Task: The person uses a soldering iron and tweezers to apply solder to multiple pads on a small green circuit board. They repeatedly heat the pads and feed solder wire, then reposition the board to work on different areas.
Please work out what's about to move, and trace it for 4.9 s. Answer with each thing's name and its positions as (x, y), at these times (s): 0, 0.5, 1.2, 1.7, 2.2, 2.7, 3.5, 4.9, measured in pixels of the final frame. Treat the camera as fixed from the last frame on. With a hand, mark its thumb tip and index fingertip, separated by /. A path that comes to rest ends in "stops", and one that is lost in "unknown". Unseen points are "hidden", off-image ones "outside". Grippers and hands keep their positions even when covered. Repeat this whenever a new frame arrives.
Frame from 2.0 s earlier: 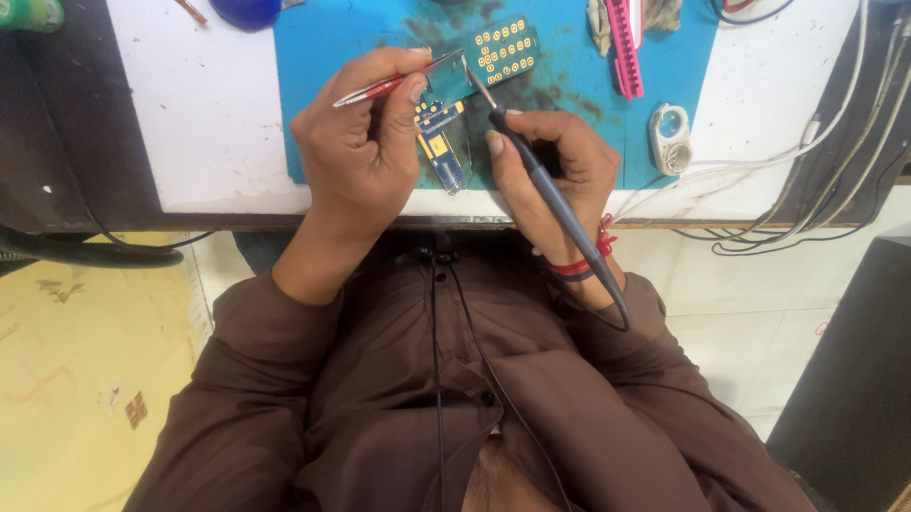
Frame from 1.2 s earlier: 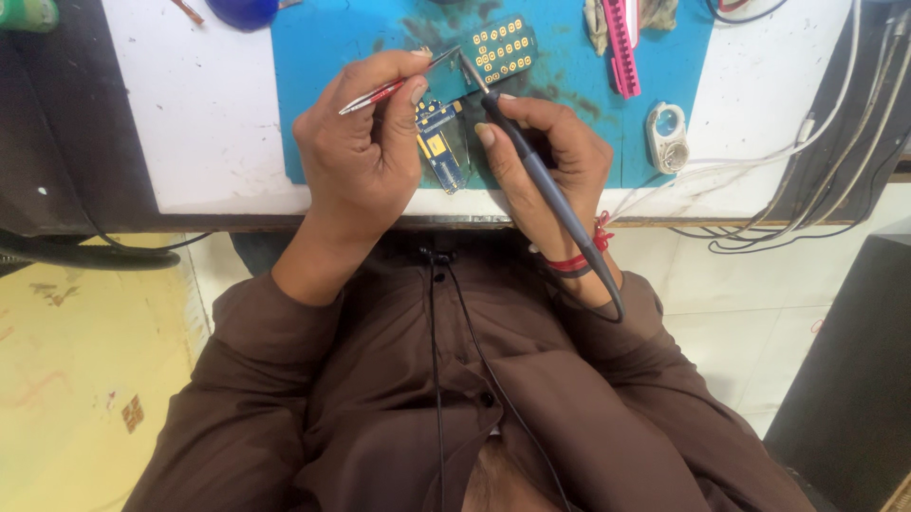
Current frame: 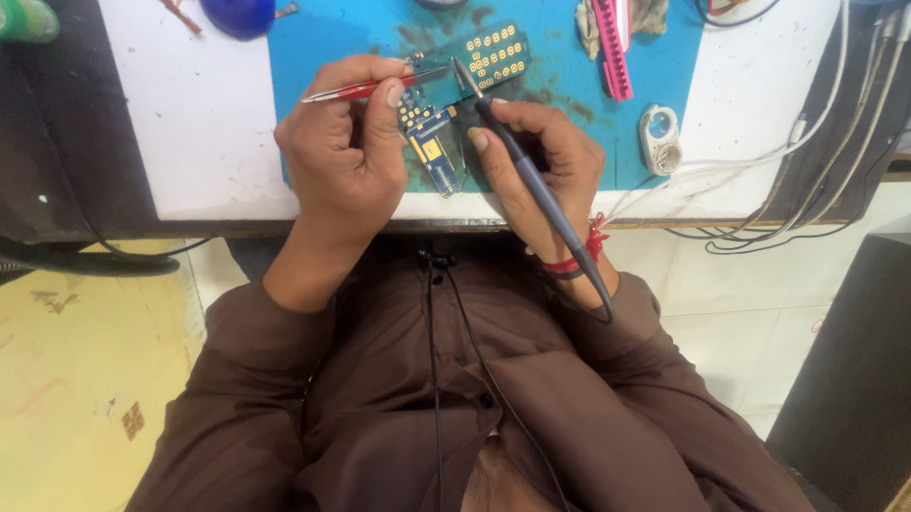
right hand: (477, 135)/(497, 107) (479, 136)/(498, 110) (479, 133)/(499, 112) (483, 136)/(500, 113) (481, 136)/(500, 115) (483, 138)/(502, 119) (485, 140)/(505, 123) (484, 142)/(503, 126)

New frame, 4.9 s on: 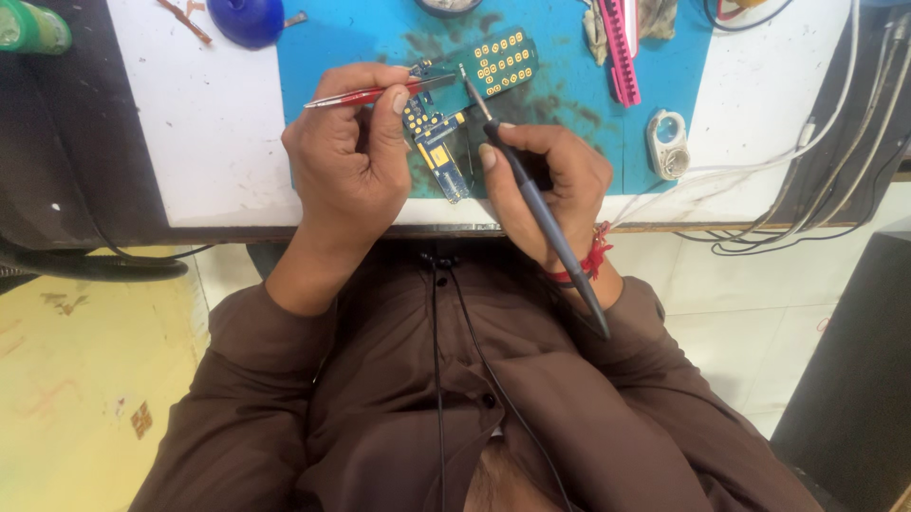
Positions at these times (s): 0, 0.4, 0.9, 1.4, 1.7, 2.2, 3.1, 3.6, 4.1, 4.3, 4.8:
red-handled metal tweezers: (380, 92) (381, 91) (380, 93) (382, 93) (381, 93) (380, 97) (376, 97) (398, 107) (407, 113) (420, 127) (448, 147)
left hand: (399, 84)/(398, 75) (399, 85)/(398, 75) (399, 85)/(398, 75) (399, 87)/(400, 74) (399, 85)/(398, 75) (400, 90)/(400, 78) (401, 88)/(399, 79) (416, 99)/(417, 87) (428, 106)/(427, 96) (444, 118)/(442, 107) (449, 155)/(459, 137)
right hand: (488, 149)/(507, 133) (491, 149)/(510, 135) (491, 150)/(509, 135) (493, 151)/(510, 137) (494, 153)/(510, 140) (492, 157)/(511, 142) (495, 164)/(512, 147) stops

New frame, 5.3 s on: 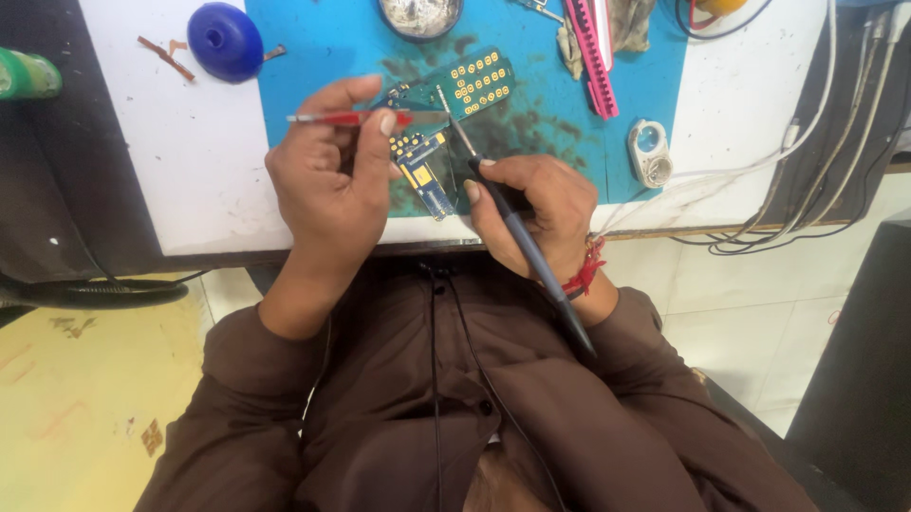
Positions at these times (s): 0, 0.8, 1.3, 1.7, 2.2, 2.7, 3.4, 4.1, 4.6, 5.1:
red-handled metal tweezers: (364, 119) (360, 111) (362, 112) (363, 112) (364, 112) (365, 113) (360, 108) stops
left hand: (390, 116)/(379, 87) (379, 106)/(362, 104) (381, 106)/(363, 103) (381, 108)/(365, 103) (381, 108)/(365, 103) (381, 108)/(366, 104) (378, 103)/(361, 101) stops

